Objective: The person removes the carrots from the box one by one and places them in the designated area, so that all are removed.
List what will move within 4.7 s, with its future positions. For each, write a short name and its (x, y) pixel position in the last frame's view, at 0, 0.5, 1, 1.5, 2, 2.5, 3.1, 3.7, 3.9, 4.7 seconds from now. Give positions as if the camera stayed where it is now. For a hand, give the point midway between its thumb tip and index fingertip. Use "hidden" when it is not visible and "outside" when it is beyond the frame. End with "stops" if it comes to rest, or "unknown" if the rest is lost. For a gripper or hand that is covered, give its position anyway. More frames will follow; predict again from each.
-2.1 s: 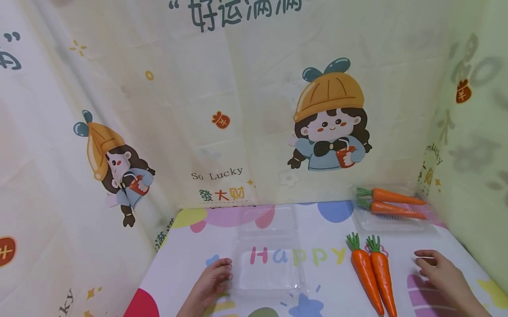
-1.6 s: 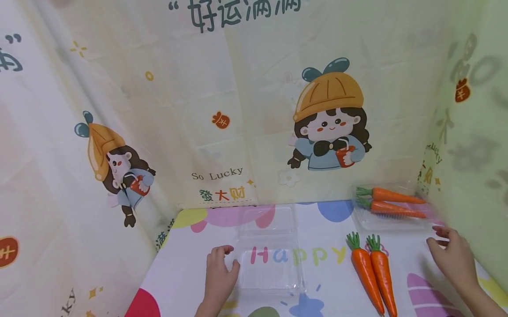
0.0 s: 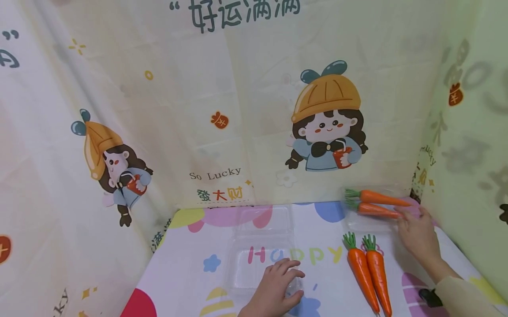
empty clear plastic clamshell box: (264, 254) (256, 254) (249, 255) (242, 256) (234, 256) (227, 255) (222, 253) stops
clear plastic clamshell carrot box: (379, 210) (363, 211) (347, 212) (332, 214) (319, 216) (307, 218) (304, 220) (303, 219) (303, 219) (303, 224)
orange carrot with green top: (379, 198) (363, 200) (349, 201) (334, 203) (320, 204) (309, 207) (305, 209) (305, 209) (305, 208) (305, 214)
orange carrot with green top: (377, 210) (361, 211) (347, 212) (331, 214) (318, 216) (307, 219) (304, 221) (303, 221) (303, 221) (303, 228)
left hand: (303, 289) (296, 289) (287, 290) (278, 288) (266, 288) (253, 287) (264, 282) (272, 242) (271, 239) (271, 244)
right hand: (404, 214) (387, 215) (370, 218) (354, 219) (336, 221) (326, 225) (326, 227) (341, 226) (340, 227) (340, 235)

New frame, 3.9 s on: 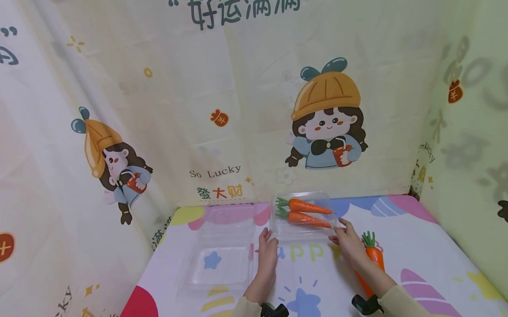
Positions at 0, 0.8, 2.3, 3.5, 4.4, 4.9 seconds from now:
clear plastic clamshell carrot box: (303, 217) (303, 222) (303, 235) stops
orange carrot with green top: (305, 206) (305, 212) (305, 225) stops
orange carrot with green top: (303, 218) (303, 225) (303, 240) stops
left hand: (271, 236) (271, 241) (269, 258) (268, 259) (265, 249) (267, 237)
right hand: (340, 224) (339, 233) (344, 252) (342, 254) (341, 251) (346, 243)

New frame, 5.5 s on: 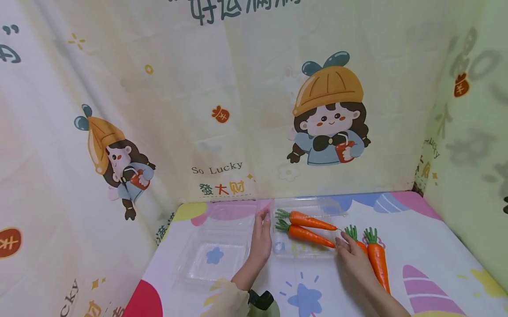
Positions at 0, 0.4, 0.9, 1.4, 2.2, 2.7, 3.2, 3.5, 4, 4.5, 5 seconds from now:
clear plastic clamshell carrot box: (306, 232) (304, 233) (305, 236) (307, 240) stops
orange carrot with green top: (307, 221) (307, 226) (309, 235) (311, 240) (312, 242) (311, 242) (311, 242) (310, 241) (309, 242) (309, 238) (307, 230)
orange carrot with green top: (306, 235) (306, 241) (308, 249) (310, 256) stops
left hand: (268, 214) (265, 202) (265, 200) (268, 206) (272, 220) (273, 237) (270, 249) (269, 251) stops
right hand: (341, 241) (340, 246) (343, 254) (347, 262) (347, 263) (351, 248) (325, 242) (310, 243) (305, 244) (304, 242) (305, 233)

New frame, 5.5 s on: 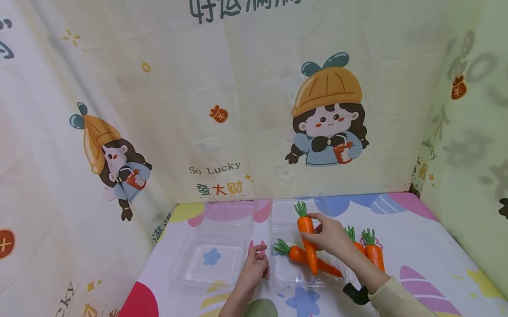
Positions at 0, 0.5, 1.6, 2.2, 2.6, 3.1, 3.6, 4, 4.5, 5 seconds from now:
orange carrot with green top: (308, 239) (321, 244) (383, 257) (394, 265) (393, 270) stops
right hand: (306, 228) (319, 236) (382, 247) (395, 257) (399, 256) (397, 248) (379, 241) (353, 241) (324, 256) (313, 266)

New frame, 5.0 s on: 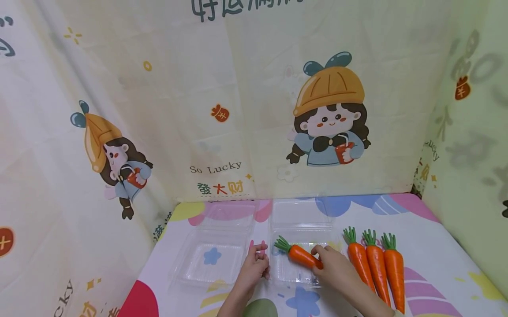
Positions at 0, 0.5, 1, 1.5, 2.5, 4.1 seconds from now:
orange carrot with green top: (307, 259) (305, 258) (305, 258) (303, 251) (323, 241) hidden
right hand: (314, 267) (302, 261) (297, 259) (296, 251) (319, 231) unknown

